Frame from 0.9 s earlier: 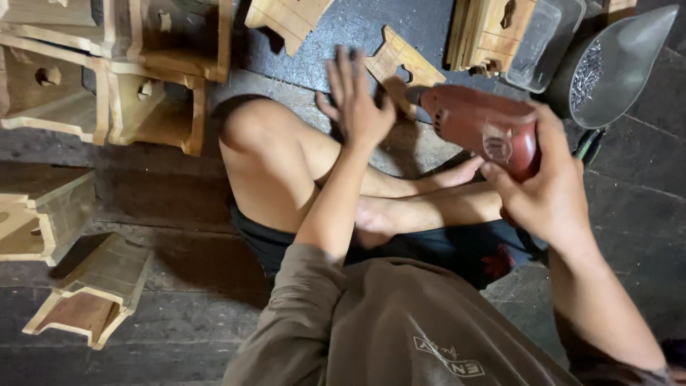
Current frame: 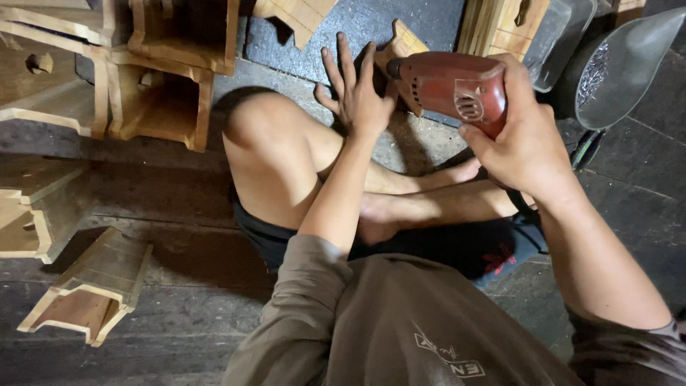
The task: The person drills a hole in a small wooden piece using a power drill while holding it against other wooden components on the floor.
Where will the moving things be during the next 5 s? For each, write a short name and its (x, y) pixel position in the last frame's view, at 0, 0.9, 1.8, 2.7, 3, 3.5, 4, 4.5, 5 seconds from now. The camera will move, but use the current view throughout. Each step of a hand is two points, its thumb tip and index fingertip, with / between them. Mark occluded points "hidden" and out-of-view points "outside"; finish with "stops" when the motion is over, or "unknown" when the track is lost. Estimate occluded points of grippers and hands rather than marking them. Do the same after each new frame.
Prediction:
red power drill: (452, 90) (479, 122) (511, 147) (504, 138) (492, 128) (490, 121) (476, 113) (497, 71) (475, 52)
flat notched wooden panel with cutout: (405, 59) (415, 64) (419, 68) (411, 48) (410, 50) (410, 50) (410, 48) (406, 44) (404, 48)
left hand: (392, 95)/(374, 46) (395, 94)/(377, 42) (406, 101)/(372, 39) (395, 90)/(393, 43) (395, 89)/(393, 47) (395, 90)/(394, 46) (404, 100)/(388, 47) (381, 50)/(375, 15) (377, 48)/(376, 18)
right hand: (468, 132)/(491, 56) (483, 158)/(517, 98) (515, 189)/(554, 126) (501, 174)/(546, 126) (490, 163)/(524, 117) (487, 159)/(514, 98) (476, 155)/(507, 88) (494, 109)/(529, 42) (477, 90)/(510, 16)

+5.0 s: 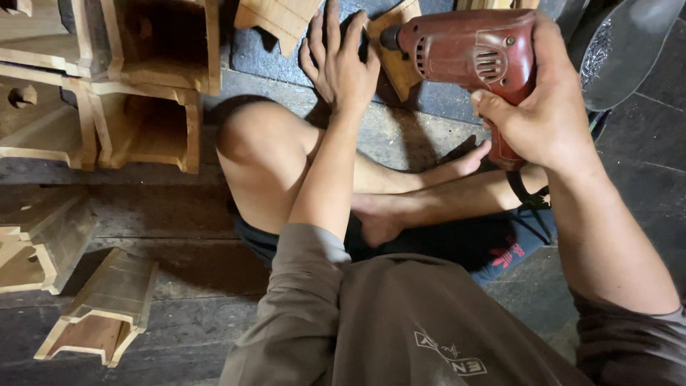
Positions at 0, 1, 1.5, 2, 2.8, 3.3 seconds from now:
red power drill: (472, 54) (489, 77) (475, 83) (466, 80) (608, 275) (518, 250)
flat notched wooden panel with cutout: (397, 45) (401, 41) (399, 43) (399, 35) (407, 67) outside
left hand: (369, 47)/(366, 17) (380, 69)/(365, 16) (386, 61)/(361, 15) (382, 78)/(362, 9) (427, 94)/(398, 46) (356, 3)/outside
right hand: (476, 93)/(507, 14) (493, 115)/(523, 47) (481, 126)/(509, 47) (474, 124)/(504, 49) (597, 289)/(606, 287) (512, 261)/(504, 252)

